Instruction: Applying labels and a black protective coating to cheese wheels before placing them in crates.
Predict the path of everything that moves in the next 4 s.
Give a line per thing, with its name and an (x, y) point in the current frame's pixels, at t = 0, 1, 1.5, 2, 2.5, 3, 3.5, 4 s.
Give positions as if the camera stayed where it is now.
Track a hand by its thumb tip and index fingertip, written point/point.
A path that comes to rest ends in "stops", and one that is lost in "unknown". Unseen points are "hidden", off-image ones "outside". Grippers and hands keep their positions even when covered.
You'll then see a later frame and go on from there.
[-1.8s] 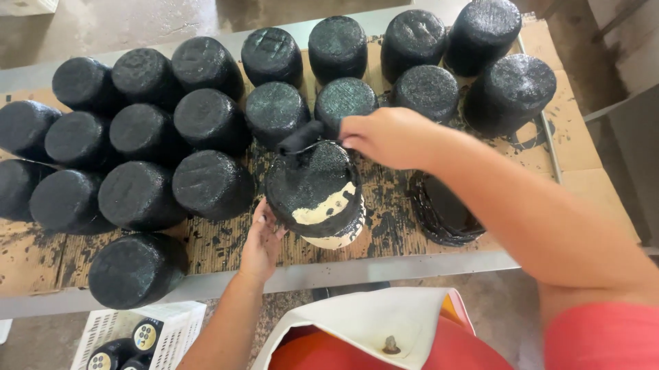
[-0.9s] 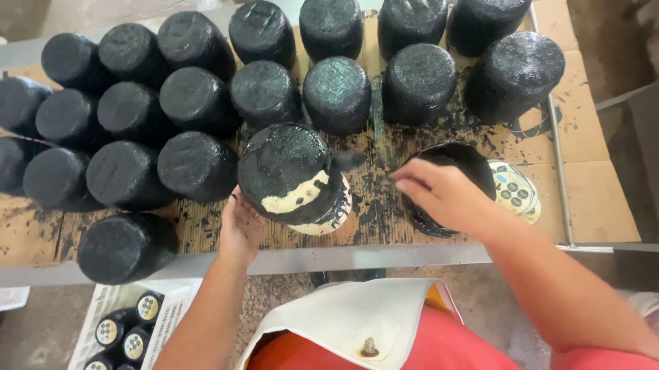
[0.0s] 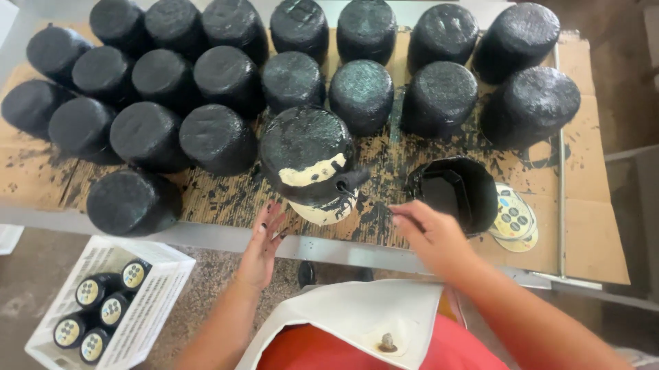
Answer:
small black paint roller: (368, 198) (293, 181) (290, 199) (348, 186) (367, 178) (363, 188) (284, 142) (426, 167)
left hand: (263, 225)/(270, 203) (278, 242)/(283, 222) (278, 238)/(282, 220) (263, 229)/(270, 210) (267, 226)/(271, 206) (266, 227)/(269, 207) (260, 221)/(265, 201) (248, 214)/(261, 199)
right hand: (398, 221)/(390, 213) (322, 176)/(332, 173) (337, 204)/(322, 200) (387, 190)/(383, 185) (400, 183)/(398, 179) (393, 203)/(390, 198) (315, 146)/(318, 147) (463, 192)/(457, 182)

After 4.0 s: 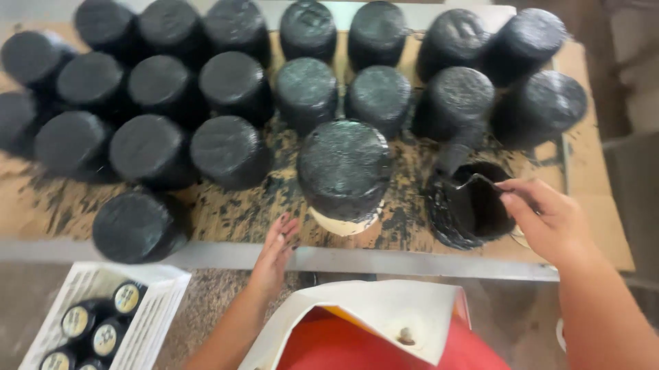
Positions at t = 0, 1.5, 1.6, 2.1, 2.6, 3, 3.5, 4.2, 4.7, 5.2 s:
small black paint roller: (472, 178) (451, 258) stops
round yellow cheese label: hidden (527, 205) (545, 203) (363, 130) (335, 150) stops
left hand: (282, 233)/(287, 215) (310, 255)/(310, 238) (311, 257)/(311, 239) (298, 260)/(297, 241) (267, 252)/(271, 233) (267, 213)/(256, 192) (336, 176)/(322, 136) (337, 177)/(323, 134) stops
right hand: (507, 200)/(499, 190) (544, 216)/(543, 215) (567, 204)/(566, 203) (380, 153)/(383, 157) (357, 182)/(353, 174) (371, 162)/(366, 149) (359, 175)/(360, 136) (382, 143)/(366, 135) (381, 167)/(362, 163) (372, 186)/(356, 183)

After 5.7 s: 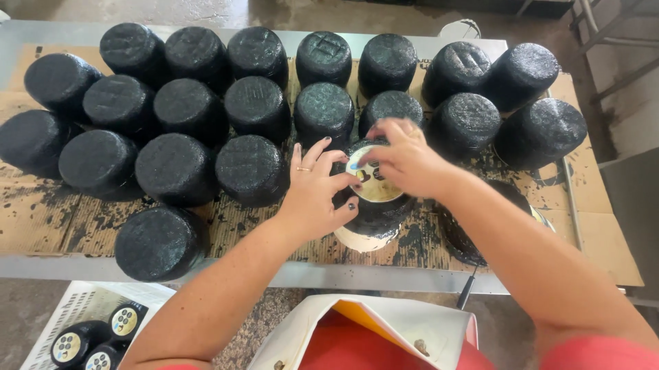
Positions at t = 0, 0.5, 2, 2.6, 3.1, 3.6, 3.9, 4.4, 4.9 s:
left hand: (352, 202)/(354, 190) (352, 206)/(354, 191) (353, 207)/(357, 190) (366, 200)/(357, 191) (381, 203)/(363, 163) (380, 202)/(368, 156) (380, 203)/(367, 155) (378, 192)/(364, 147) (353, 207)/(359, 188)
right hand: (385, 168)/(367, 168) (400, 165)/(385, 161) (402, 210)/(385, 203) (412, 192)/(400, 186) (390, 205)/(398, 171) (385, 207)/(381, 154) (384, 206)/(380, 153) (414, 173)/(410, 136) (409, 211)/(402, 164)

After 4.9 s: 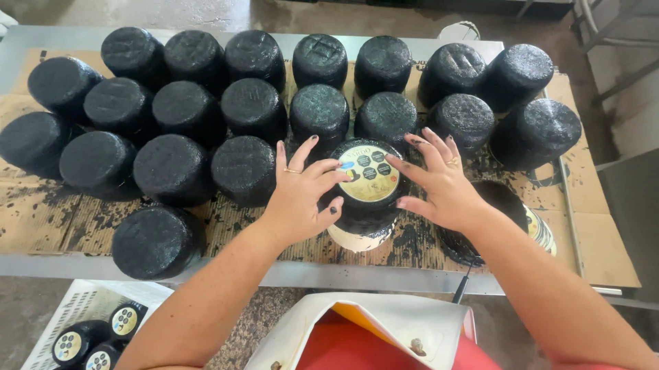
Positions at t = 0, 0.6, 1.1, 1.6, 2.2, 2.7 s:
round yellow cheese label: (368, 173) (363, 172) (367, 173) (378, 178) (377, 185) (375, 192)
left hand: (339, 202)/(345, 184) (341, 199)/(344, 183) (337, 199)/(344, 183) (305, 215)/(302, 187) (318, 201)/(325, 201) (324, 210)/(327, 202)
right hand: (395, 206)/(389, 161) (364, 227)/(357, 180) (373, 190)/(369, 152) (443, 194)/(433, 190) (419, 176)/(402, 181) (415, 179)/(398, 181)

